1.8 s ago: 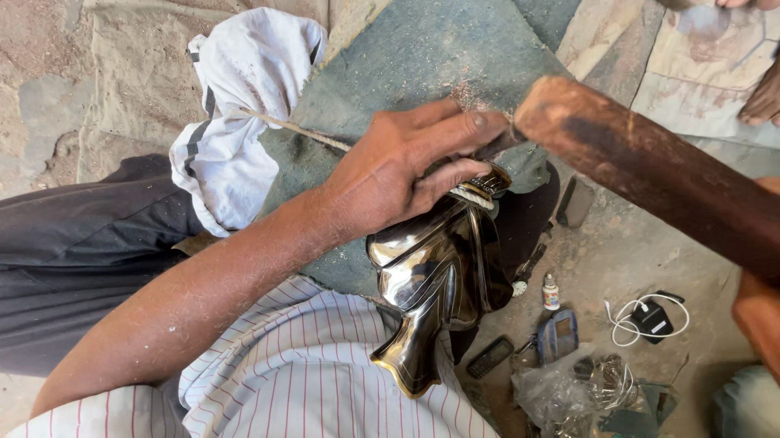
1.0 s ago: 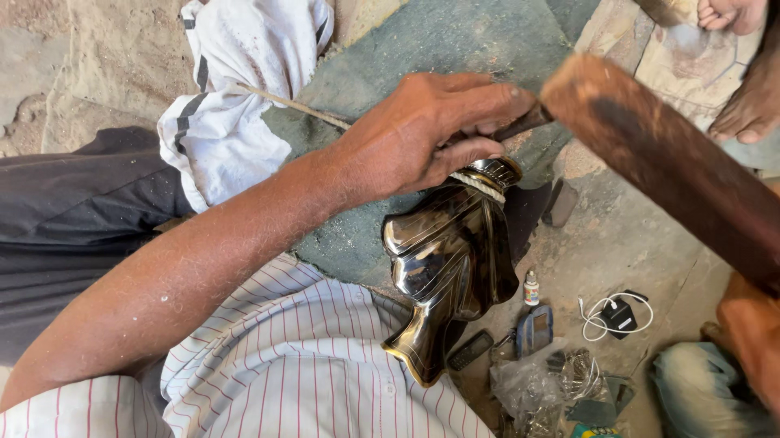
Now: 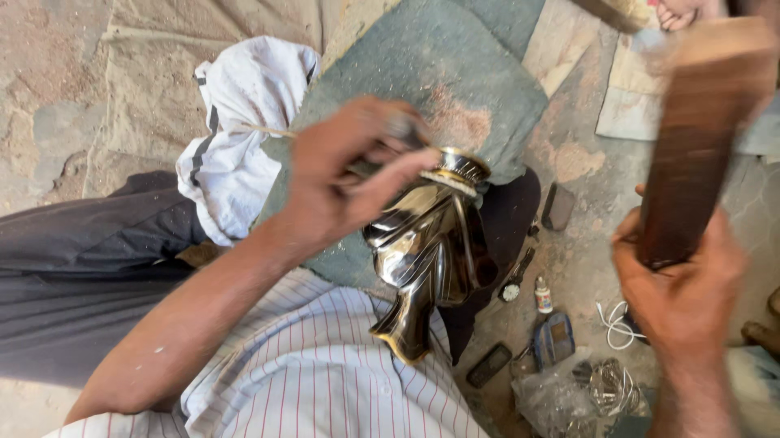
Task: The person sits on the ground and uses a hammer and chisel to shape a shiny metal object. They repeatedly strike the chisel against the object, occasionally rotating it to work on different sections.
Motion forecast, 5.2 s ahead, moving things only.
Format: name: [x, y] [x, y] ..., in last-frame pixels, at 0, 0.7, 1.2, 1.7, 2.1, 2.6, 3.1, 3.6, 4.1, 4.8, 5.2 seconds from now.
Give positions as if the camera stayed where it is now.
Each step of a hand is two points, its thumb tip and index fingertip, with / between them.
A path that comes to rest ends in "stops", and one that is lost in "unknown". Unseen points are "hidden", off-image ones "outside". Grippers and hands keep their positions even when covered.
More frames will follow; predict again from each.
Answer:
shiny metal vase: [433, 243] [429, 250] [434, 250] [431, 262] [434, 273] [473, 215] [468, 200] [429, 172] [426, 192] [447, 150] [455, 162]
metal chisel: [392, 136] [375, 176] [388, 169] [362, 143] [370, 146] [383, 254] [407, 240] [428, 166] [422, 204] [400, 139] [388, 105]
left hand: [435, 157]/[428, 134] [371, 185]/[387, 169] [403, 177]/[407, 152] [375, 143]/[382, 123] [377, 150]/[392, 135] [376, 253]/[393, 235] [425, 252]/[408, 222] [460, 190]/[421, 103] [449, 198]/[454, 110] [458, 142]/[452, 85] [414, 124]/[403, 64]
right hand: [620, 244]/[650, 201] [420, 290]/[397, 273] [392, 306]/[389, 275] [429, 320]/[424, 287] [451, 315]/[466, 275] [571, 220]/[542, 181] [533, 122]/[494, 112] [470, 96]/[500, 9] [443, 107]/[526, 44] [529, 152]/[547, 109] [459, 186]/[461, 163]

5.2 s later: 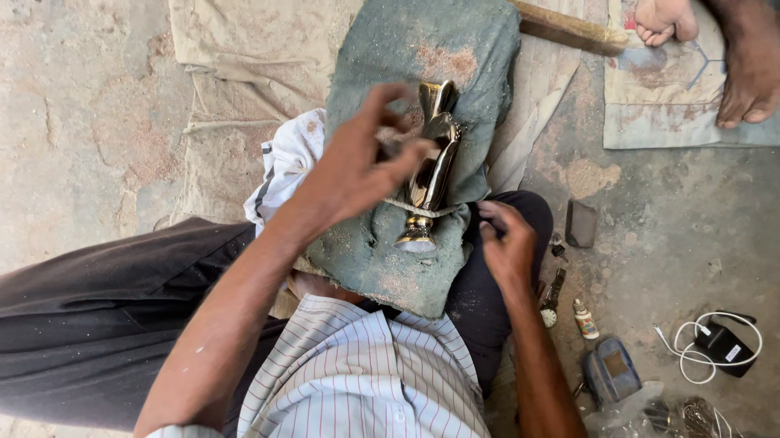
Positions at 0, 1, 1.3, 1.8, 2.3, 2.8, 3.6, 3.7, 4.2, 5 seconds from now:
metal chisel: [392, 146] [474, 103] [468, 83] [482, 133] [477, 116] [432, 96] [480, 107] [493, 102] [486, 121] [482, 136]
wooden mallet stick: hidden [570, 201] [716, 183] [629, 188] [659, 180] [612, 187] [633, 227] [715, 227] [677, 159] [618, 189]
left hand: [416, 158]/[402, 113] [468, 137]/[477, 70] [467, 130]/[461, 80] [469, 150]/[492, 109] [468, 142]/[484, 101] [444, 135]/[440, 87] [473, 134]/[488, 83] [482, 131]/[501, 73] [474, 146]/[487, 97] [468, 156]/[489, 126]
right hand: [481, 216]/[479, 195] [540, 235]/[557, 220] [603, 227]/[635, 212] [651, 224]/[685, 168] [632, 218]/[683, 182] [561, 233]/[590, 206] [585, 273]/[621, 235] [608, 269]/[645, 226] [689, 224]/[724, 174] [670, 221]/[687, 195]

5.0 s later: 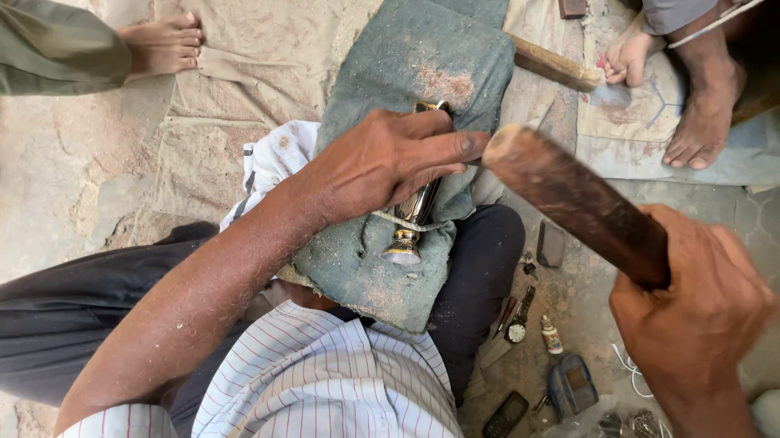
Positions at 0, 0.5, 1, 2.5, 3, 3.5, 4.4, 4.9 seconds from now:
metal chisel: [473, 158] [458, 141] [475, 138] [459, 136] [388, 118] [466, 135] [462, 133] [455, 122]
wooden mallet stick: [591, 217] [661, 212] [650, 164] [771, 208] [594, 208] [679, 187] [695, 202] [677, 115]
left hand: [458, 176]/[480, 149] [458, 165]/[470, 118] [461, 169]/[480, 126] [454, 158]/[464, 120] [406, 155]/[394, 102] [453, 166]/[465, 116] [451, 167]/[453, 114] [446, 162]/[449, 110]
right hand: [635, 249]/[652, 226] [593, 257]/[621, 220] [583, 243]/[642, 209] [671, 202]/[694, 199] [561, 238]/[577, 230] [603, 245]/[624, 231] [645, 184]/[664, 157] [625, 154]/[615, 129]

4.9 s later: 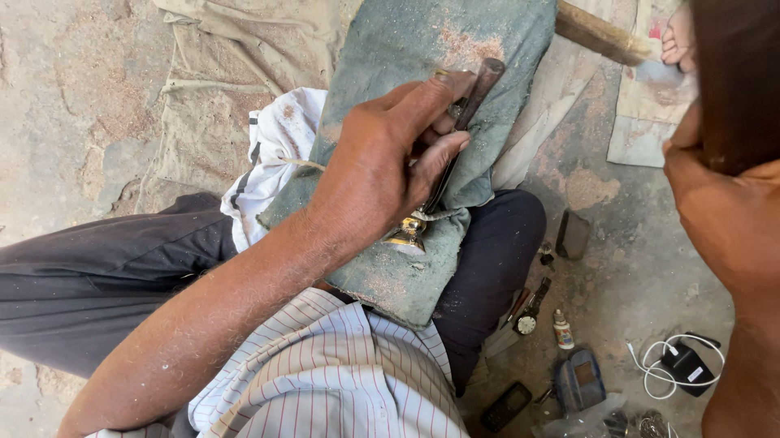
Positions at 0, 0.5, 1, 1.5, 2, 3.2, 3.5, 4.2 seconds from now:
metal chisel: [475, 97] [470, 107] [468, 99] [510, 115] [527, 117] hidden hidden [510, 393]
wooden mallet stick: [741, 97] [647, 90] [741, 115] hidden hidden [533, 206] [531, 208] [539, 206]
left hand: [463, 142]/[470, 82] [463, 144]/[469, 90] [463, 141]/[467, 80] [489, 138]/[513, 94] [505, 146]/[527, 96] [351, 269]/[424, 229] [365, 294]/[425, 248] [452, 420]/[506, 390]
right hand: [670, 142]/[662, 112] [675, 163]/[684, 135] [697, 165]/[698, 141] unknown

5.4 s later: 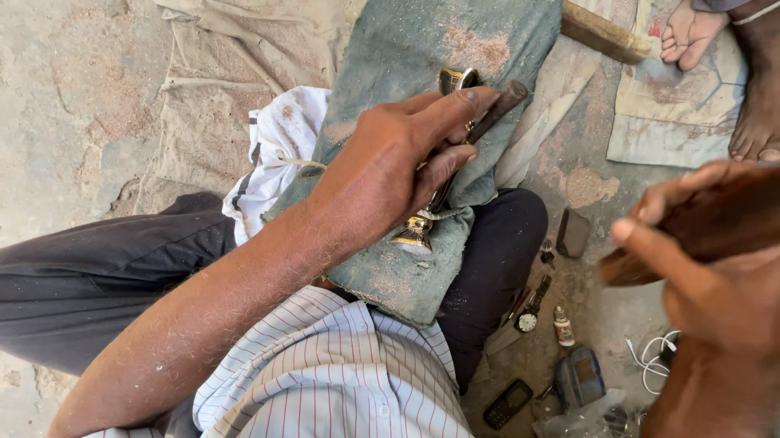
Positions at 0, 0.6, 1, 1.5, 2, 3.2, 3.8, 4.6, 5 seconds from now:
metal chisel: [492, 114] [483, 123] [488, 127] [489, 130] [488, 125] [491, 142] [476, 148] [479, 158] [481, 168]
wooden mallet stick: [713, 225] [725, 118] [645, 144] [630, 133] [752, 191] [660, 136] [644, 155] [678, 175] [643, 210]
left hand: [469, 151]/[485, 95] [468, 157]/[483, 109] [468, 152]/[502, 93] [465, 158]/[490, 109] [469, 155]/[494, 92] [474, 170]/[493, 119] [468, 175]/[478, 128] [473, 186]/[482, 148] [470, 190]/[485, 145]
right hand: [639, 227]/[689, 188] [701, 160]/[714, 128] [742, 203]/[726, 182] [732, 200]/[713, 189] [729, 195]/[710, 188] [673, 201]/[702, 157] [699, 207]/[698, 203] [702, 254]/[702, 210] [685, 265]/[713, 222]

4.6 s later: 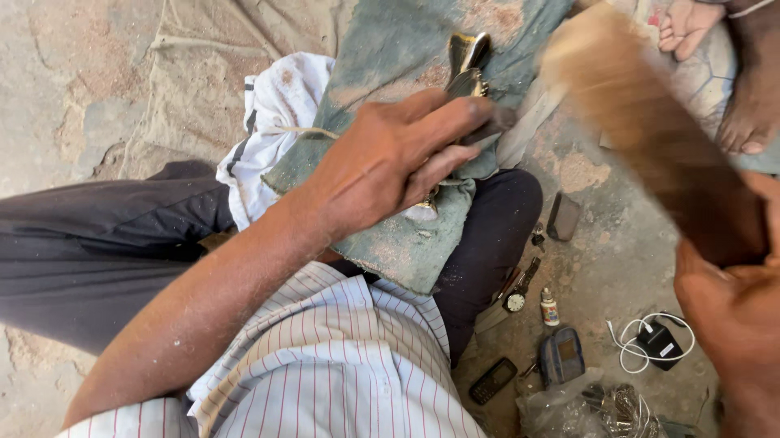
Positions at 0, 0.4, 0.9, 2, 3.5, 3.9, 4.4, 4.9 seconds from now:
shiny metal vase: [453, 122] [453, 122] [453, 122] [453, 122] [413, 118] [421, 118] [421, 126] [421, 126]
metal chisel: [485, 129] [486, 140] [472, 142] [478, 163] [349, 233] [349, 229] [332, 152] [457, 11]
wooden mallet stick: [670, 158] [635, 192] [745, 178] [634, 208] hidden hidden [454, 336] [579, 259]
left hand: [477, 157]/[488, 119] [474, 162]/[492, 116] [473, 169]/[481, 133] [477, 180]/[491, 149] [389, 215]/[375, 213] [363, 224]/[370, 205] [314, 184]/[342, 145] [458, 45]/[465, 14]
right hand: [687, 235]/[691, 193] [672, 245]/[701, 203] [698, 243]/[719, 222] [698, 249]/[708, 242] [404, 217]/[395, 172] [401, 210]/[397, 175] [479, 292]/[491, 246] [563, 292]/[590, 238]

